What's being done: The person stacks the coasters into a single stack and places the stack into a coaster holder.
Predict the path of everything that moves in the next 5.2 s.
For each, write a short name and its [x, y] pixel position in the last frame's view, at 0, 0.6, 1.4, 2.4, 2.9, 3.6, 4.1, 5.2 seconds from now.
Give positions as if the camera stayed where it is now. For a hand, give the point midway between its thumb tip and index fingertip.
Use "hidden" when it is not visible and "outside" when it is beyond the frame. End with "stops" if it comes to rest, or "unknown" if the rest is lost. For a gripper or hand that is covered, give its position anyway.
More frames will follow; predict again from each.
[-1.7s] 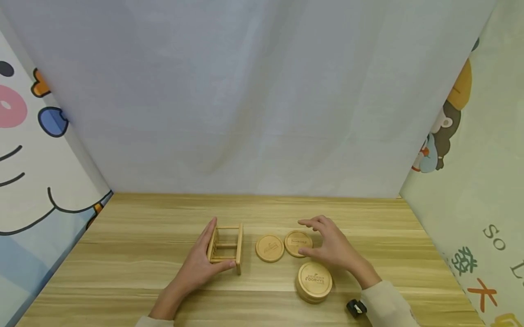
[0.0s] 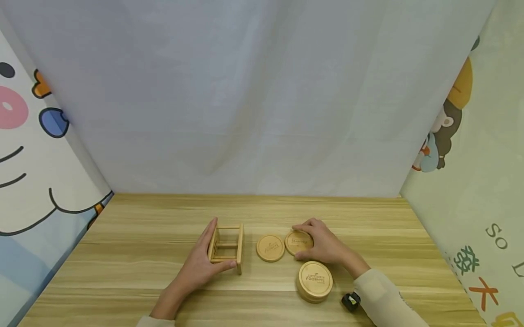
round wooden coaster: [299, 243] [299, 243] [300, 242] [299, 238] [301, 239] [307, 247] [311, 253] [315, 268]
right hand: [288, 236] [288, 238] [290, 237] [289, 233] [290, 235] [295, 241] [299, 248] [303, 261]

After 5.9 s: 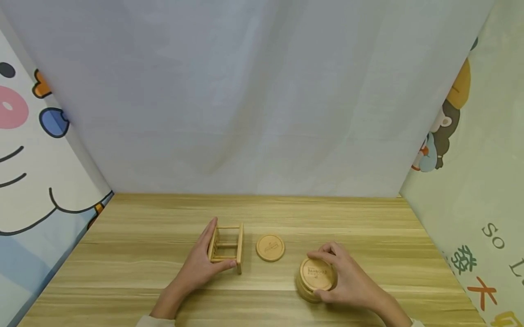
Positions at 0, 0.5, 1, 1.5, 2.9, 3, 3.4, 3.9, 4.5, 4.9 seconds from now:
right hand: [304, 266] [303, 268] [302, 270] [302, 270] [291, 263] [289, 262] [278, 256] [268, 248] [264, 243] [260, 238]

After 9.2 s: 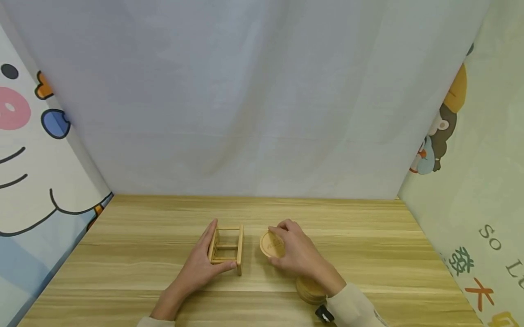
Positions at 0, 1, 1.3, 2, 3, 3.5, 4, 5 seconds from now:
round wooden coaster: [273, 244] [291, 252] [298, 255] [313, 262] [317, 274] [317, 275] [318, 276] [313, 274]
right hand: [266, 238] [283, 245] [290, 247] [302, 254] [306, 265] [305, 267] [305, 268] [308, 278]

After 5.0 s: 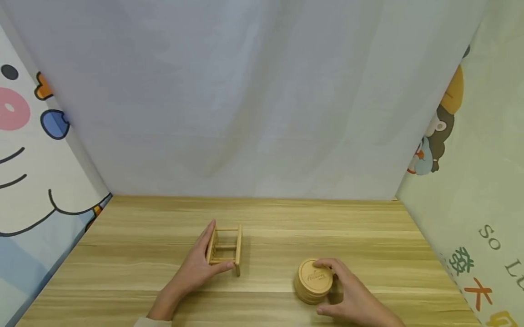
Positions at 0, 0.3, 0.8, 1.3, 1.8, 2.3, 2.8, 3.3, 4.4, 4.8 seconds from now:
stack of round wooden coasters: [313, 282] [313, 282] [313, 282] [313, 282] [303, 275] [302, 275] [302, 276] [301, 276] [294, 274] [293, 266]
left hand: [223, 235] [222, 231] [235, 231] [268, 249] [281, 250] [286, 251] [291, 256] [294, 256] [286, 254] [283, 248]
right hand: [306, 278] [306, 278] [305, 278] [302, 278] [298, 275] [296, 275] [295, 274] [296, 273] [292, 269] [294, 258]

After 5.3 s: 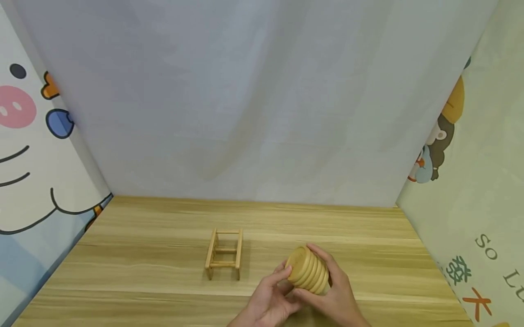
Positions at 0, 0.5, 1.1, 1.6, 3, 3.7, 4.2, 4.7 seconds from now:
stack of round wooden coasters: [308, 271] [309, 271] [309, 270] [310, 270] [276, 256] [247, 244] [232, 239] [224, 240]
left hand: [289, 254] [290, 257] [288, 252] [290, 253] [258, 241] [232, 229] [219, 226] [213, 228]
right hand: [296, 260] [295, 261] [295, 260] [293, 260] [261, 249] [235, 239] [221, 234] [214, 235]

